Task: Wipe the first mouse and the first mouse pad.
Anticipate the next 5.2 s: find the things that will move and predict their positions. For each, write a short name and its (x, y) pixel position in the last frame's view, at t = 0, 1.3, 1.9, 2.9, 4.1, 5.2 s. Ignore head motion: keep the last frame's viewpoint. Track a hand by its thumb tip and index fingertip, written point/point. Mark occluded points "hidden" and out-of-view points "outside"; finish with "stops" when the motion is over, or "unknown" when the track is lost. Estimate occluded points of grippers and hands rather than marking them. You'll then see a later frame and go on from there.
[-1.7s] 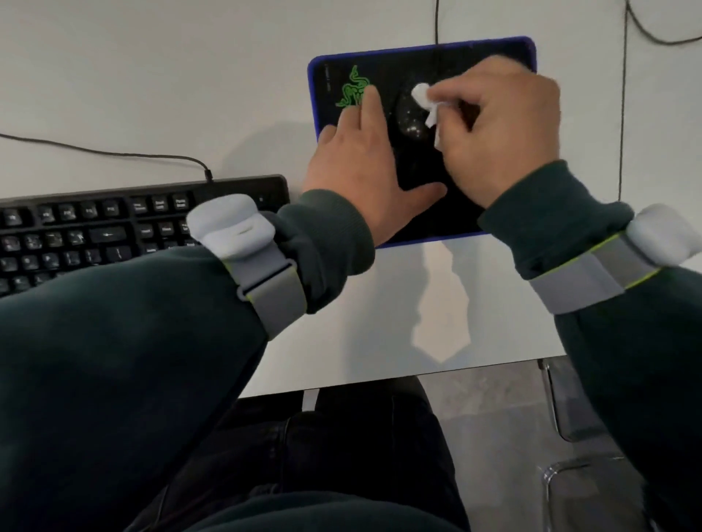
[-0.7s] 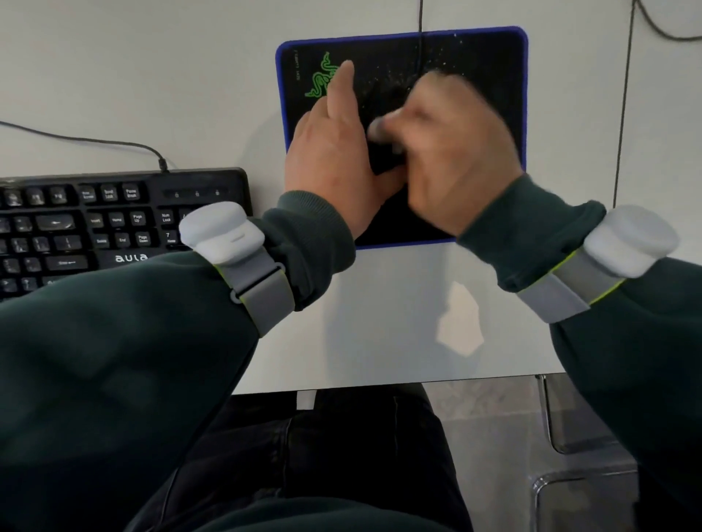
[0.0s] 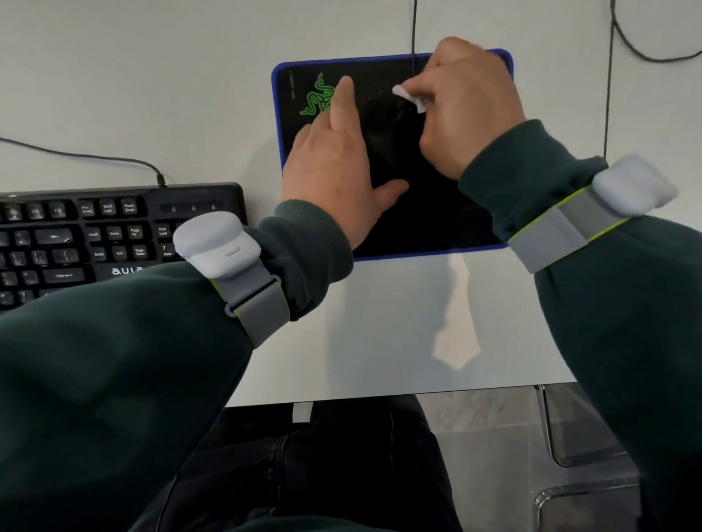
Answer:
white wipe: (410, 98) (424, 79) (315, 209) (437, 164) (377, 153) (356, 171)
black wired mouse: (395, 137) (290, 67) (279, 66) (356, 90) (376, 184) hidden
left hand: (402, 176)/(334, 71) (312, 107)/(269, 69) (298, 103)/(256, 67) (340, 89)/(359, 117) (382, 180)/(344, 85) (302, 182)/(309, 170)
right hand: (419, 101)/(403, 92) (445, 96)/(441, 81) (331, 218)/(324, 201) (460, 169)/(442, 152) (401, 155)/(384, 143) (374, 175)/(372, 178)

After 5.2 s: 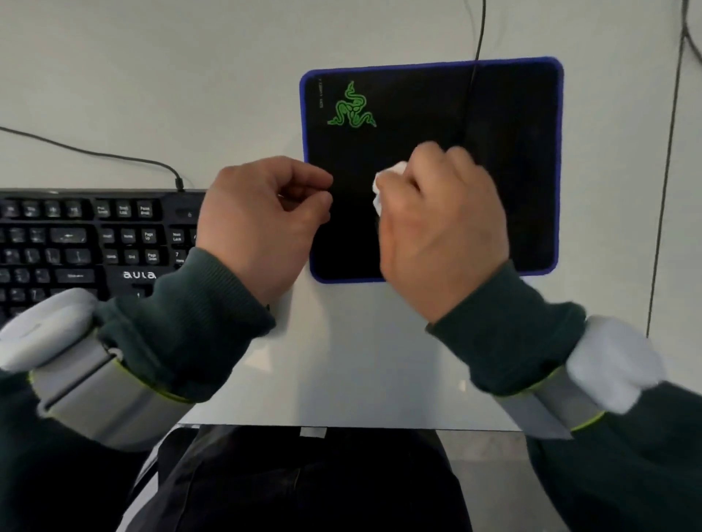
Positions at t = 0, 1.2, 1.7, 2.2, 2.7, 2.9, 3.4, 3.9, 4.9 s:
white wipe: (385, 184) (451, 208) (446, 181) (506, 168) (440, 202) (546, 181) (426, 236) (371, 104) (548, 184)
black wired mouse: hidden (433, 174) (446, 184) (458, 195) (477, 138) (445, 175) (435, 174) (452, 170) (452, 170)
left hand: (326, 193)/(335, 180) (410, 207)/(467, 136) (419, 185)/(472, 142) (450, 261)/(511, 224) (449, 178)/(482, 102) (413, 189)/(468, 124) (390, 141)/(439, 109) (287, 178)/(307, 174) (411, 291)/(451, 244)
right hand: (404, 189)/(402, 192) (431, 232)/(429, 230) (430, 186)/(430, 183) (521, 182)/(508, 166) (446, 194)/(457, 154) (561, 182)/(564, 149) (427, 277)/(420, 243) (344, 161)/(341, 157) (531, 247)/(528, 214)

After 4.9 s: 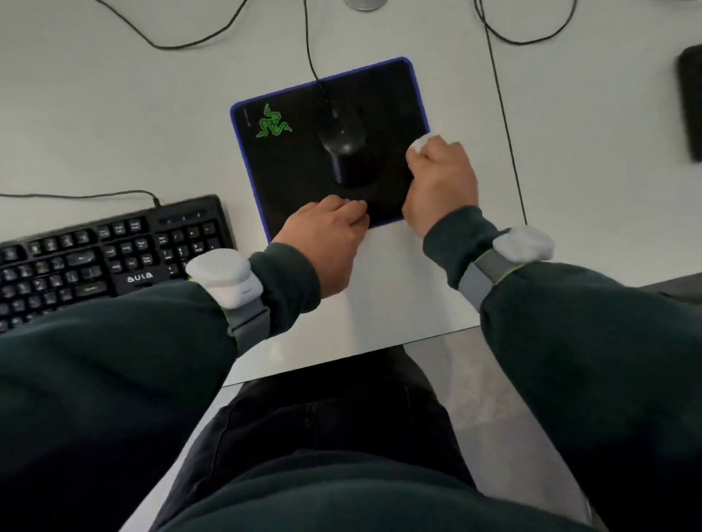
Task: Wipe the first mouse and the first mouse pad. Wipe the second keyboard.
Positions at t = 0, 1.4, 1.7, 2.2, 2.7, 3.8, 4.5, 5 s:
white wipe: (421, 143) outside outside outside outside outside outside outside
left hand: (345, 240)/(367, 202) outside outside (697, 177)/(678, 130) (691, 174)/(676, 128) (693, 175)/(678, 126) (692, 181)/(692, 123) (692, 181)/(684, 125)
right hand: (426, 190)/(418, 168) outside outside outside outside outside outside outside

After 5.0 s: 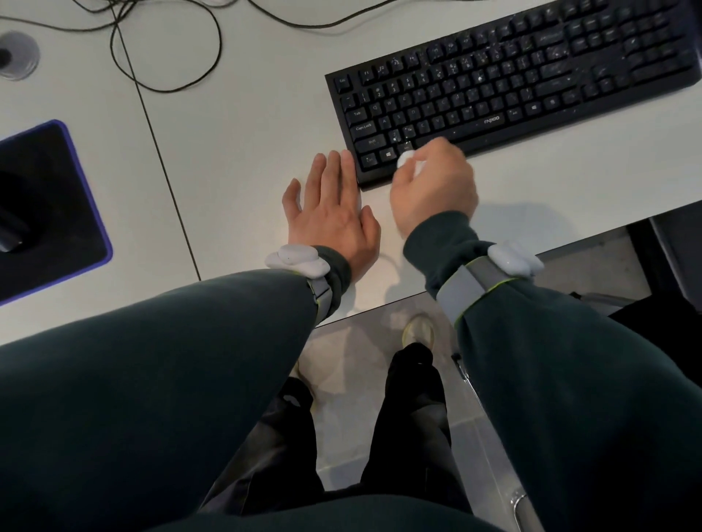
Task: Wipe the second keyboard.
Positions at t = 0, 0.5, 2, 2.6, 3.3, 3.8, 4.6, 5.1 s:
white wipe: (408, 160) (451, 150) (486, 137) (511, 128) (540, 117) (559, 109) (628, 88) (686, 69)
left hand: (363, 210)/(338, 155) (362, 210)/(337, 157) (398, 205)/(406, 156) (483, 173)/(497, 111) (485, 154)/(500, 105) (491, 161)/(506, 111) (552, 155)/(564, 102) (575, 143)/(586, 93)
right hand: (415, 155)/(420, 155) (458, 150)/(461, 151) (496, 136)/(499, 135) (512, 128)/(503, 129) (550, 125)/(557, 116) (573, 108)/(580, 108) (641, 85)/(638, 89) outside/(698, 76)

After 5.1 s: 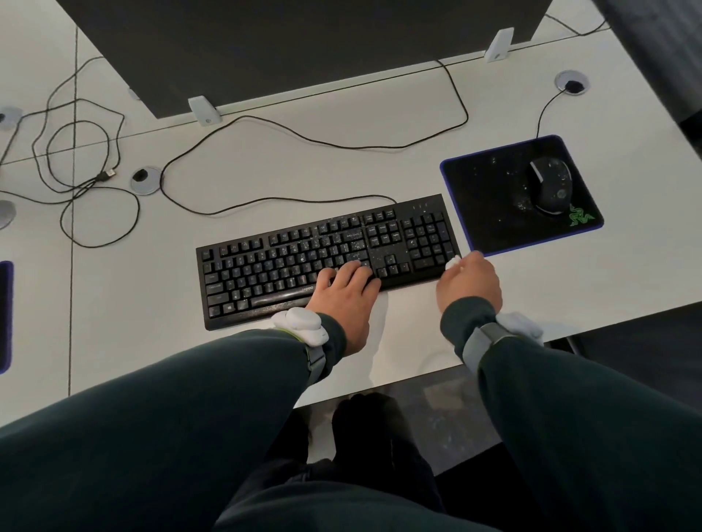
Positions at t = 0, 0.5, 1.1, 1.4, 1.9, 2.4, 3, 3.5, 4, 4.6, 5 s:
white wipe: (453, 262) (426, 265) (373, 281) (389, 260) (369, 260) (381, 259) (416, 252) (414, 265) (397, 284) (447, 267) (468, 274)
black Rapoo keyboard: (329, 260) (329, 260) (329, 260) (329, 260) (329, 260) (329, 260) (329, 260) (329, 260) (322, 264) (355, 271) (369, 291)
left hand: (360, 314)/(373, 277) (351, 320)/(365, 283) (336, 329)/(349, 294) (325, 330)/(338, 293) (322, 329)/(334, 292) (316, 322)/(327, 282) (317, 327)/(329, 289) (329, 340)/(345, 303) (306, 346)/(321, 305) (283, 322)/(238, 323) (289, 347)/(251, 349)
right hand: (461, 264)/(465, 267) (430, 268)/(436, 267) (378, 282)/(376, 283) (393, 256)/(396, 255) (372, 262)/(371, 254) (390, 258)/(391, 259) (423, 255)/(427, 251) (422, 265)/(422, 263) (407, 282)/(409, 279) (454, 273)/(453, 270) (475, 280)/(479, 274)

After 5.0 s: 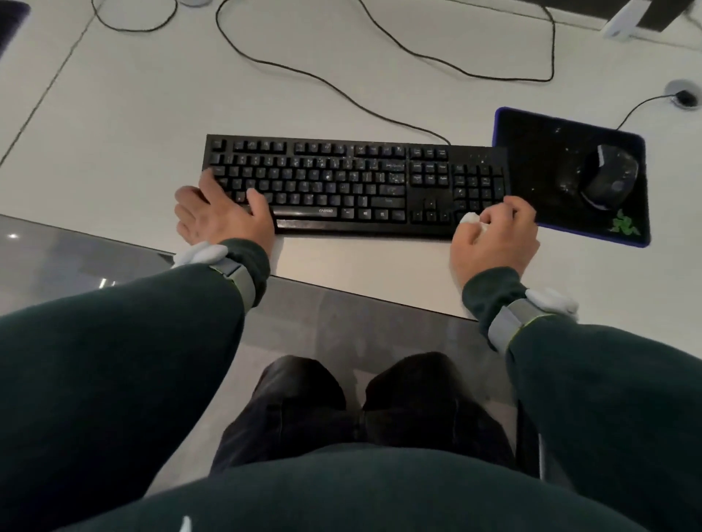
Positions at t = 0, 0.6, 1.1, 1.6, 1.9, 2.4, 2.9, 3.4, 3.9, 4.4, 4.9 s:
white wipe: (472, 220) (432, 192) (244, 171) (225, 172) (226, 170) (228, 167) (255, 167) (270, 164) (287, 164) (233, 163) (225, 172)
black Rapoo keyboard: (358, 188) (354, 200) (304, 203) (298, 210) (304, 211) (304, 210) (319, 206) (326, 206) (329, 204) (308, 207) (305, 207)
left hand: (245, 195)/(207, 181) (241, 220)/(216, 199) (278, 230)/(221, 160) (282, 246)/(238, 180) (283, 247)/(236, 189) (284, 245)/(240, 188) (285, 244)/(238, 192) (285, 243)/(238, 192) (285, 244)/(238, 192) (271, 249)/(201, 152) (273, 249)/(207, 150)
right hand: (475, 229)/(483, 227) (438, 203)/(448, 191) (237, 165)/(239, 162) (225, 168)/(225, 164) (242, 157)/(241, 142) (227, 163)/(226, 162) (256, 163)/(253, 167) (270, 162)/(267, 164) (288, 162)/(282, 163) (229, 168)/(219, 167) (223, 181)/(215, 180)

